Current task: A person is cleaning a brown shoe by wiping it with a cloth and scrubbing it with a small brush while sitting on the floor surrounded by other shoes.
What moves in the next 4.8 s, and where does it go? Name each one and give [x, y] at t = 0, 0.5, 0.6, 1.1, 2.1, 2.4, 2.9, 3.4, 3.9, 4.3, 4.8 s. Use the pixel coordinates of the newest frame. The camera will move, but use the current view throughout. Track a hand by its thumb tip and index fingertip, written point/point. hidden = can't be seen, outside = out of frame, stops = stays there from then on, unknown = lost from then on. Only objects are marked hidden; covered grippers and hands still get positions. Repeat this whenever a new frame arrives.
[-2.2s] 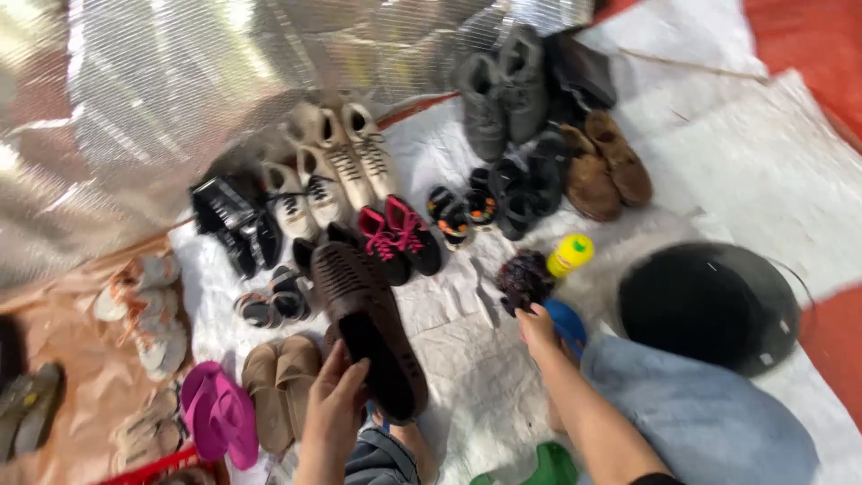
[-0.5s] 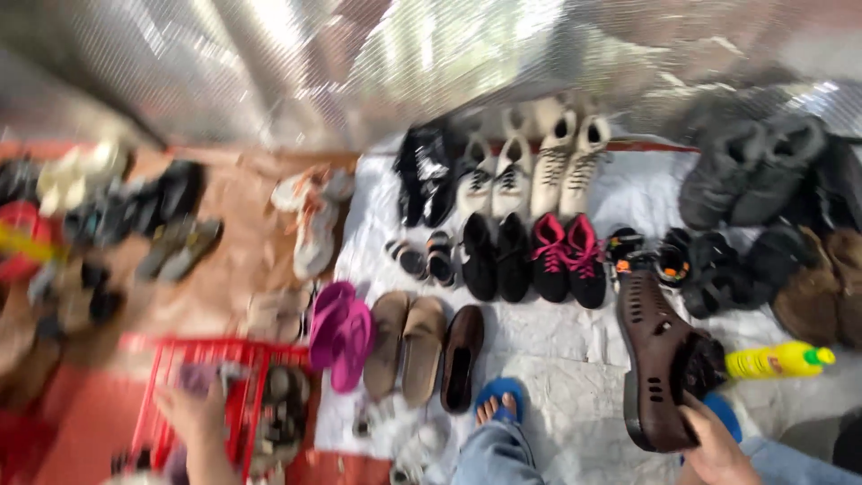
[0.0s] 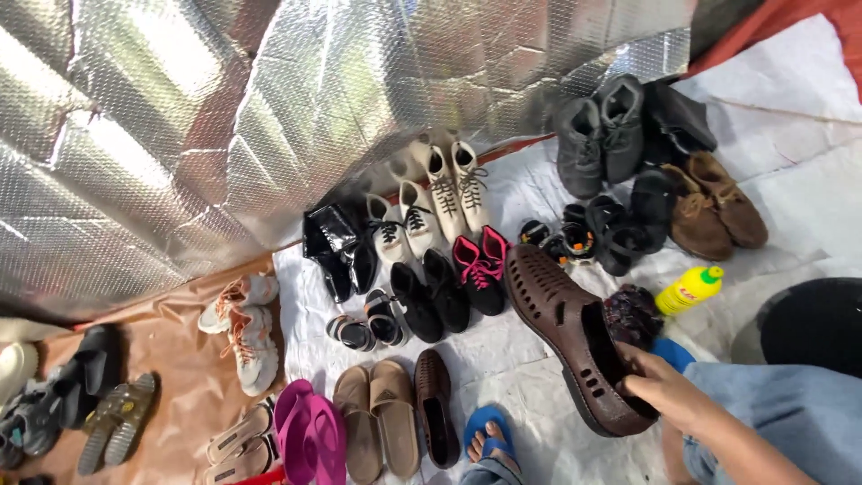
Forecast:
brown perforated shoe: [576, 337] [549, 297] [532, 298] [605, 243] [502, 299] [491, 282] [507, 288] [560, 293] [555, 238] [534, 260] [587, 178]
purple and grey cloth: outside [311, 407] [386, 330] [655, 317] [424, 279] [545, 268] [604, 276] [482, 241] [559, 247] [464, 231] [629, 295]
right hand: [620, 380]/[590, 348] [620, 345]/[574, 299] [605, 346]/[561, 303] [654, 301]/[622, 262] [565, 305]/[541, 273] [575, 301]/[565, 273] [601, 303]/[600, 293] [613, 294]/[602, 273] [608, 255]/[593, 248] [579, 291]/[558, 277] [624, 232]/[610, 228]

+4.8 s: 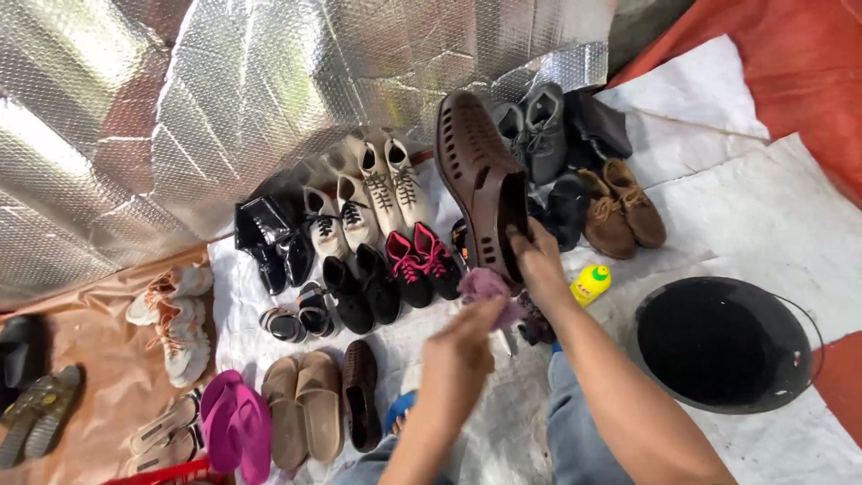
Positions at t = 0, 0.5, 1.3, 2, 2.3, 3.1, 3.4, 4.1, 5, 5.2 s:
brown perforated shoe: [485, 185] [441, 202] [395, 243] [432, 263] [415, 259] [469, 219] [431, 268] [464, 232] [434, 273] [466, 211]
purple and grey cloth: [490, 295] [466, 267] [436, 291] [374, 260] [465, 275] [419, 262] [359, 276] [411, 289] [391, 268] [481, 290]
left hand: [477, 329]/[500, 300] [476, 299]/[492, 286] [424, 283]/[420, 276] [383, 271]/[371, 241] [478, 289]/[485, 260] [408, 280]/[410, 258] [377, 275]/[383, 260] [409, 301]/[397, 268] [407, 282]/[401, 264] [498, 313]/[505, 295]
right hand: [515, 236]/[505, 231] [486, 261]/[481, 246] [442, 302]/[449, 270] [478, 287]/[472, 256] [487, 277]/[487, 267] [509, 256]/[501, 249] [483, 282]/[474, 272] [497, 276]/[492, 267] [478, 299]/[464, 293] [508, 258]/[502, 261]

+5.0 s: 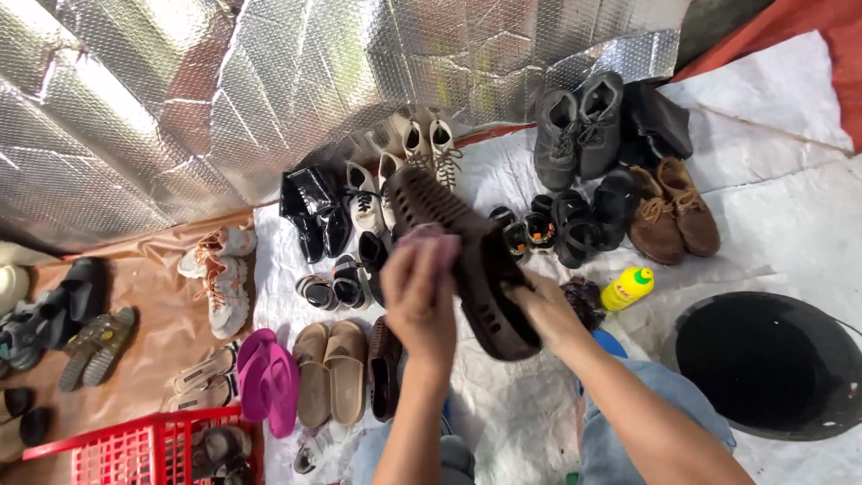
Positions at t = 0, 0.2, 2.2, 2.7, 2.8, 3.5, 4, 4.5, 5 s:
brown perforated shoe: [467, 259] [508, 199] [549, 241] [508, 305] [498, 304] [415, 312] [391, 322] [391, 310] [383, 315]
purple and grey cloth: [431, 247] [519, 278] outside [134, 469] stops
left hand: [443, 264]/[439, 245] [533, 304]/[542, 287] outside [239, 420]/[191, 394] [272, 415]/[229, 377] [409, 345]/[436, 323] [388, 355]/[404, 326] [394, 353]/[413, 331] [382, 355]/[397, 323]
right hand: [510, 289]/[496, 282] [546, 252]/[539, 254] [587, 269]/[591, 256] [539, 329]/[537, 321] [529, 331]/[526, 325] [500, 338]/[459, 334] [529, 333]/[537, 334] [531, 337]/[547, 335] [521, 345]/[527, 340]

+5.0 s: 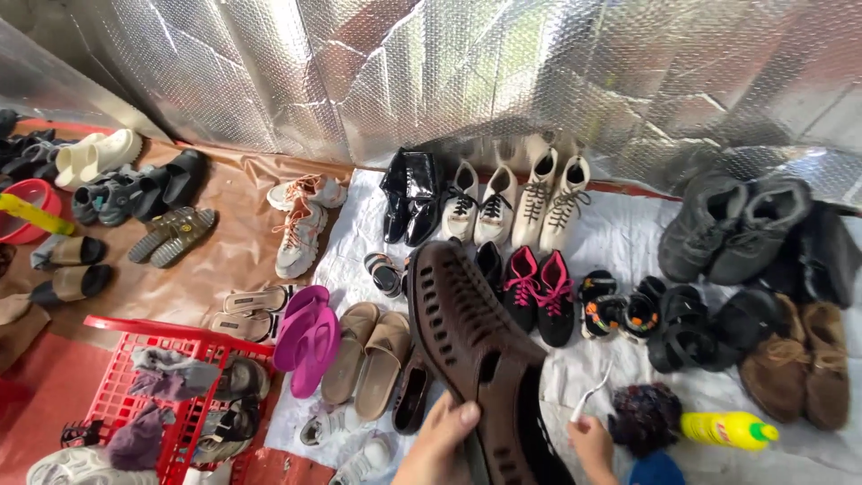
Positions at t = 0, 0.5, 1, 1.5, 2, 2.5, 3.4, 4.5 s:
brown perforated shoe: [485, 361] [524, 387] [561, 393] [566, 379] [573, 382] [597, 385] [612, 397] [563, 364]
white toothbrush: [591, 391] [664, 352] [643, 359] [611, 394] [608, 376] [640, 340] [680, 318] [625, 333]
left hand: [474, 409]/[492, 374] [531, 419]/[534, 389] [597, 437]/[565, 394] [593, 417]/[565, 386] [588, 422]/[566, 396] [615, 441]/[582, 370] [606, 452]/[597, 365] [533, 340]/[609, 371]
right hand: [568, 422]/[575, 420] [649, 406]/[665, 402] [687, 447]/[667, 414] [690, 452]/[662, 424] [685, 436]/[660, 404] [697, 402]/[676, 368] [728, 391]/[716, 354] [683, 396]/[671, 372]

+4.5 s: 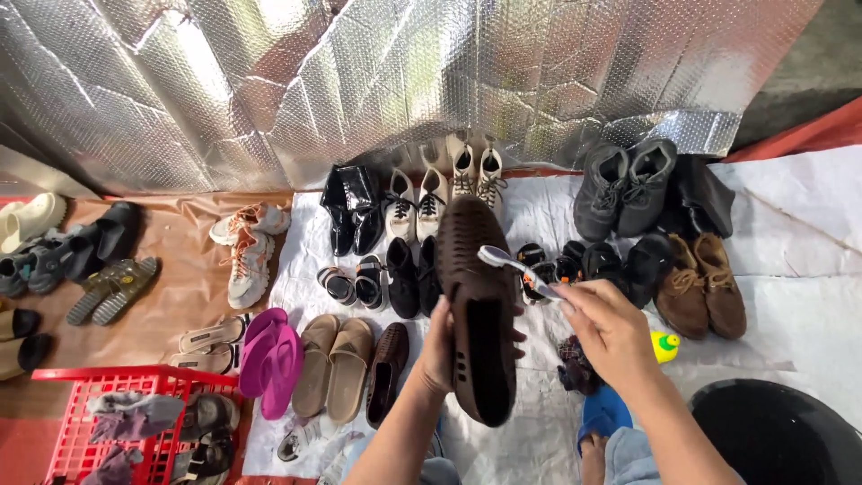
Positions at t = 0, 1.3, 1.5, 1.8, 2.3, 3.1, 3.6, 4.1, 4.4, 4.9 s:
brown perforated shoe: [477, 307] [426, 284] [441, 282] [410, 282] [421, 282] [443, 280] [449, 282] [461, 285] [466, 292] [486, 312]
white toothbrush: [520, 271] [482, 298] [508, 290] [498, 306] [491, 316] [496, 299] [495, 311] [520, 273] [508, 295] [518, 284]
left hand: [449, 292]/[514, 305] [411, 280]/[436, 275] [437, 298]/[448, 290] [390, 271]/[418, 266] [397, 283]/[425, 262] [426, 277]/[439, 274] [431, 290]/[443, 280] [436, 292]/[461, 289] [443, 279]/[460, 275] [469, 298]/[508, 297]
right hand: [565, 306]/[553, 290] [542, 311]/[525, 300] [552, 307]/[537, 297] [560, 322]/[542, 314] [555, 344]/[531, 318] [556, 322]/[540, 308] [554, 330]/[542, 318] [570, 314]/[556, 296] [565, 326]/[555, 316] [568, 317]/[556, 302]

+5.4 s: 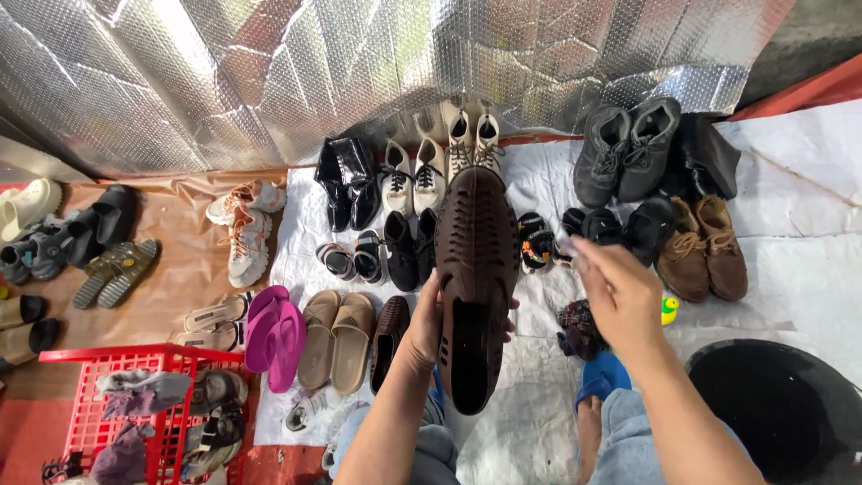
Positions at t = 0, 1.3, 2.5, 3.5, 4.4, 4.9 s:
brown perforated shoe: [475, 283] [476, 291] [458, 272] [483, 265] [460, 253] [441, 249]
white toothbrush: [560, 248] [517, 261] [539, 230] [526, 235] [475, 270] [503, 245]
left hand: [440, 265]/[500, 285] [452, 279]/[495, 291] [444, 263]/[493, 262] [459, 277]/[468, 296] [440, 269]/[457, 274] [422, 268]/[439, 273]
right hand: [581, 262]/[571, 243] [578, 285]/[560, 274] [556, 290]/[549, 257] [554, 302]/[552, 264] [522, 328]/[505, 294] [531, 311]/[528, 274]

